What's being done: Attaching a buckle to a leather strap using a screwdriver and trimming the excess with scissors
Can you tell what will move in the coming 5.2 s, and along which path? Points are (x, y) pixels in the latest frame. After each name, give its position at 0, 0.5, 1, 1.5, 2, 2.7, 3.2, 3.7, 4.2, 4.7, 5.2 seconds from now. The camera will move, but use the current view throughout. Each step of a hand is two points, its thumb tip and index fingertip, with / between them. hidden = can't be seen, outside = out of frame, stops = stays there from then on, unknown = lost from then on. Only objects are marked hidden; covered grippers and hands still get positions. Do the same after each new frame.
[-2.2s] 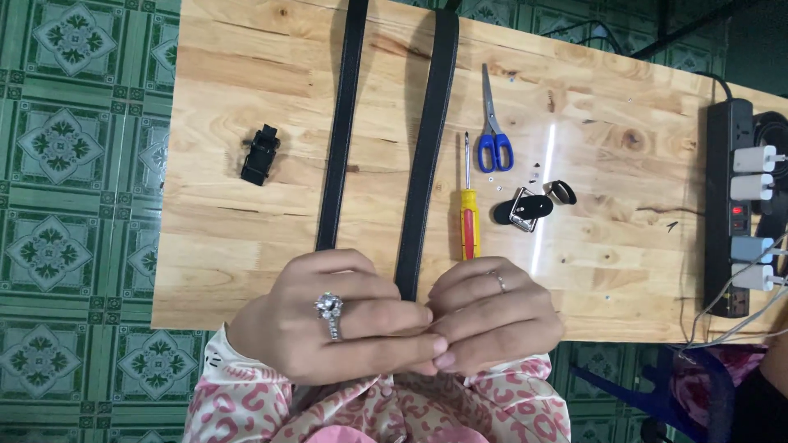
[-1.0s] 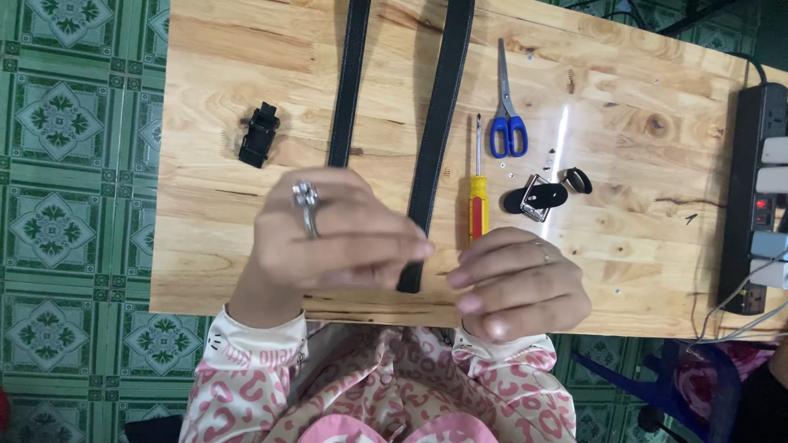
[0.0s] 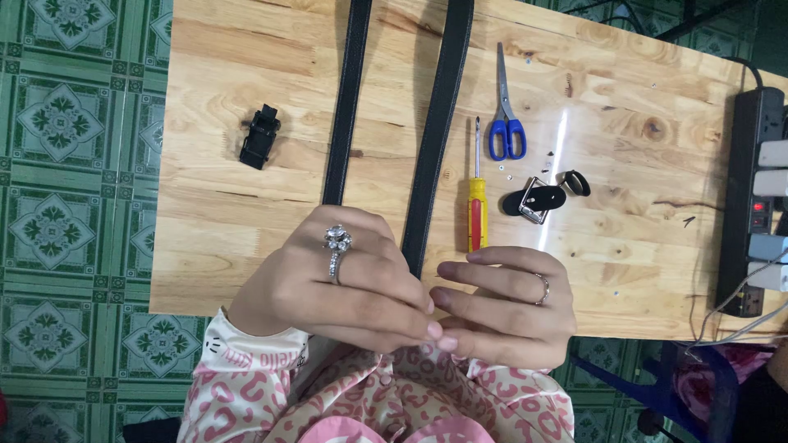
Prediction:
left hand: (427, 342)/(440, 329) (367, 302)/(373, 279) (412, 325)/(414, 313) (462, 325)/(457, 309) (448, 281)/(451, 272) (451, 292)/(484, 308) (433, 295)/(458, 280) (305, 259)/(338, 263) (346, 258)/(377, 276) (316, 300)/(355, 321) (315, 359)/(346, 346)
right hand: (440, 325)/(439, 332) (468, 328)/(464, 321) (454, 310)/(463, 296) (443, 318)/(451, 291) (467, 268)/(451, 254) (490, 320)/(479, 284) (472, 245)/(464, 257) (524, 333)/(522, 309) (454, 323)/(448, 297) (473, 317)/(490, 315) (488, 338)/(488, 338)

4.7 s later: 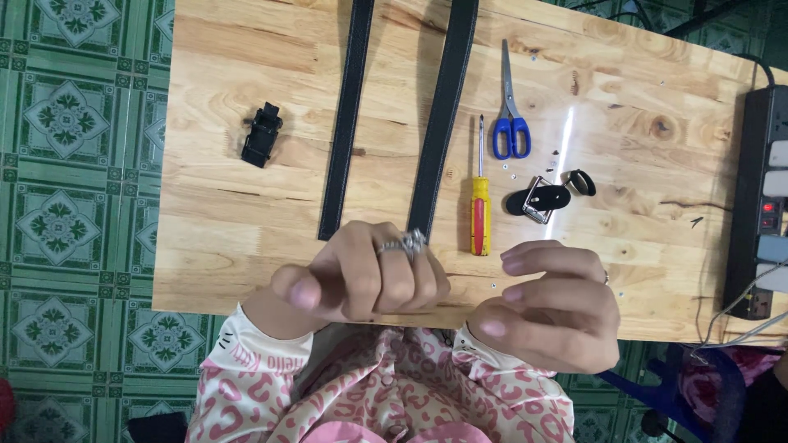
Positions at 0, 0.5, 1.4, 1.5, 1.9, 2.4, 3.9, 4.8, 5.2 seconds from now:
left hand: (315, 300)/(355, 321) (314, 360)/(347, 346) (338, 341)/(350, 335) (335, 338)/(352, 339) (362, 328)/(384, 323) (366, 328)/(385, 326) (470, 314)/(479, 280) (438, 320)/(460, 286) (268, 339)/(286, 327)
right hand: (476, 318)/(493, 316) (491, 339)/(491, 339) (486, 330)/(512, 323) (486, 340)/(498, 330) (472, 332)/(488, 327) (467, 331)/(510, 339) (499, 300)/(483, 304) (453, 322)/(451, 305) (614, 273)/(600, 288)

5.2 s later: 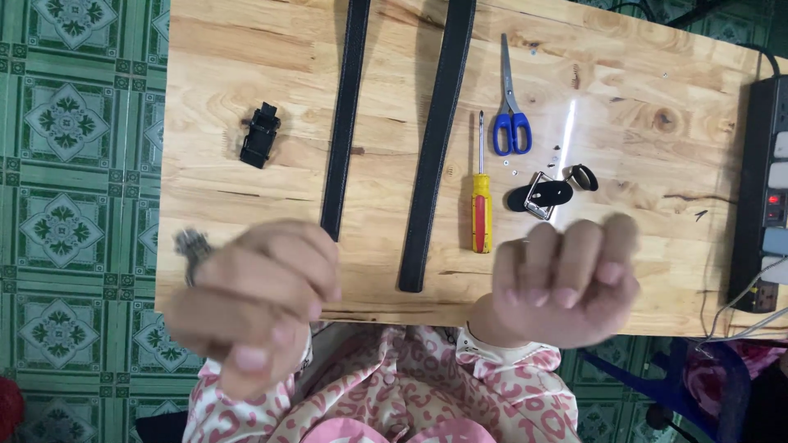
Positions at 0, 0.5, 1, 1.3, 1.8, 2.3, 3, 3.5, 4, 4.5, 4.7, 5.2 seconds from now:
left hand: (263, 344)/(281, 331) (368, 397)/(391, 390) (319, 288)/(335, 288) (309, 285)/(340, 287) (314, 283)/(349, 289) (327, 288)/(352, 287) (423, 343)/(464, 339) (441, 335)/(485, 286) (406, 381)/(435, 342) (373, 272)/(387, 296) (378, 275)/(390, 297) (370, 280)/(384, 298)
right hand: (614, 272)/(600, 286) (566, 257)/(554, 275) (563, 251)/(550, 283) (587, 260)/(572, 297) (592, 299)/(597, 298) (508, 320)/(519, 328) (471, 372)/(473, 325) (499, 296)/(494, 269) (646, 307)/(622, 288) (539, 336)/(553, 343) (517, 331)/(550, 334) (519, 333)/(534, 324)

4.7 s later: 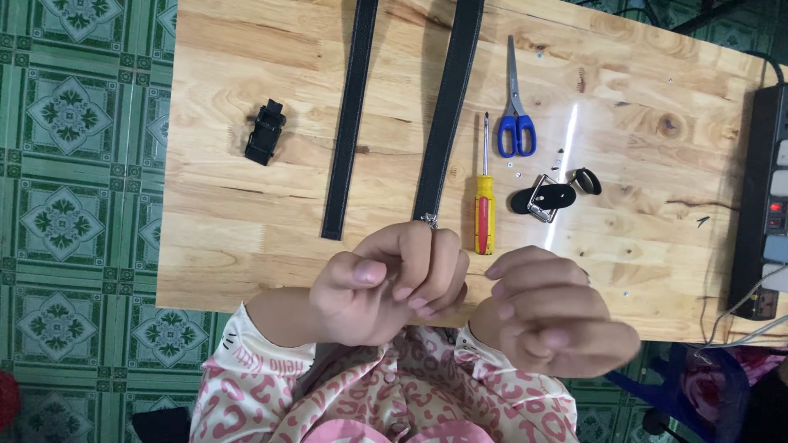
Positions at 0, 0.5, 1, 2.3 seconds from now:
left hand: (385, 273)/(396, 295) (377, 278)/(390, 296) (390, 286)/(399, 304) (181, 277)/(236, 294)
right hand: (522, 332)/(556, 336) (525, 334)/(540, 325) (477, 352)/(489, 352) (462, 394)/(472, 394)

